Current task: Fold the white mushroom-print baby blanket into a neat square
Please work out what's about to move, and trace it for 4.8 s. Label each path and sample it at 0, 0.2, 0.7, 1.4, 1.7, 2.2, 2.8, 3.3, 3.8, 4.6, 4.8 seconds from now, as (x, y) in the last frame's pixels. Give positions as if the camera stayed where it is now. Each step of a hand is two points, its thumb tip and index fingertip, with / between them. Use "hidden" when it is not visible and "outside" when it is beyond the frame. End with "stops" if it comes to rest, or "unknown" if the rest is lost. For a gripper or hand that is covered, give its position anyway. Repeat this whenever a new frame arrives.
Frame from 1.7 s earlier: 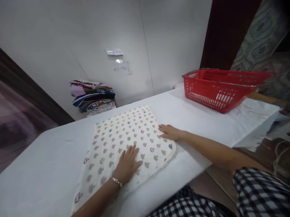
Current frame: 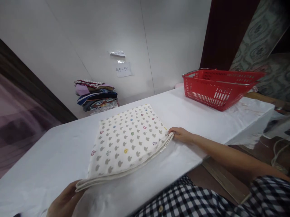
white mushroom-print baby blanket: (127, 136) (126, 137) (133, 138) (132, 138) (128, 139) (128, 141) (126, 142) (128, 140) stops
right hand: (172, 136)/(168, 134) (173, 141)/(168, 139) (177, 146)/(171, 143) (118, 168)/(116, 163) (92, 180)/(94, 181) (90, 193)/(92, 193) (92, 199)/(86, 206) (110, 191)/(94, 191) (162, 154)/(152, 153) (168, 152)/(158, 153) (171, 148)/(162, 149)

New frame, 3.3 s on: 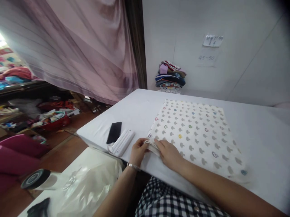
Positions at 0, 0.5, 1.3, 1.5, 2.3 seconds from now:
white mushroom-print baby blanket: (194, 128) (192, 129) (192, 128) (191, 128) (186, 127)
left hand: (149, 143)/(148, 142) (147, 147)/(147, 145) (148, 141)/(144, 145) (147, 140)/(144, 144) (173, 122)/(169, 116)
right hand: (162, 151)/(155, 142) (221, 169)/(208, 158) (233, 176)/(216, 163) (240, 176)/(223, 164) (197, 123)/(196, 119)

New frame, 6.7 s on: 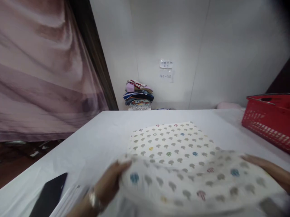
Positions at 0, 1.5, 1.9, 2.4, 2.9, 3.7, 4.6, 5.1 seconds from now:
white mushroom-print baby blanket: (179, 162) (181, 150) (180, 156) (180, 157) (177, 158) (177, 157) (176, 150) (177, 154)
left hand: (135, 160)/(139, 159) (136, 174)/(142, 180) (139, 182)/(140, 183) (139, 178)/(137, 184) (134, 175)/(137, 183) (137, 179)/(137, 182) (138, 178)/(133, 185) (131, 183)/(129, 190)

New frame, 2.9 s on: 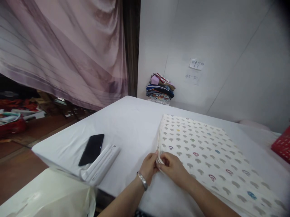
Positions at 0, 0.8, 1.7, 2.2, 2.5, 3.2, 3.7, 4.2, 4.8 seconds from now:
white mushroom-print baby blanket: (202, 149) (201, 149) (197, 145) (195, 149) (195, 149) (195, 143) stops
left hand: (159, 151)/(158, 158) (161, 155)/(158, 158) (160, 155)/(155, 159) (151, 157)/(150, 161) (151, 157)/(149, 161) (150, 161)/(149, 163) (150, 161)/(149, 164) (151, 158)/(152, 154) (152, 156)/(151, 157)
right hand: (161, 165)/(163, 166) (163, 162)/(164, 161) (183, 151)/(181, 145) (211, 148)/(210, 140) (218, 148)/(218, 144) (162, 132)/(165, 133) (159, 131)/(158, 132) (162, 138)/(158, 138) (159, 136)/(157, 138)

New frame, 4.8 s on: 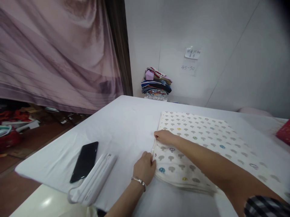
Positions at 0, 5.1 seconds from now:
left hand: (153, 161)/(151, 162) (152, 152)/(148, 148)
right hand: (158, 137)/(156, 139) outside

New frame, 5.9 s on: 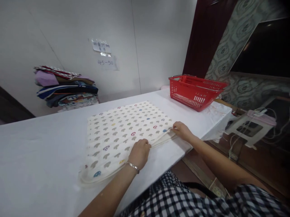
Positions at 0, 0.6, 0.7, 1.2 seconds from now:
left hand: (148, 149)/(151, 150) (151, 147)/(151, 145) (151, 146)/(151, 145) (151, 143)/(150, 145)
right hand: (173, 129)/(172, 130) (176, 135)/(172, 136) (175, 133)/(172, 135) (176, 132)/(173, 134)

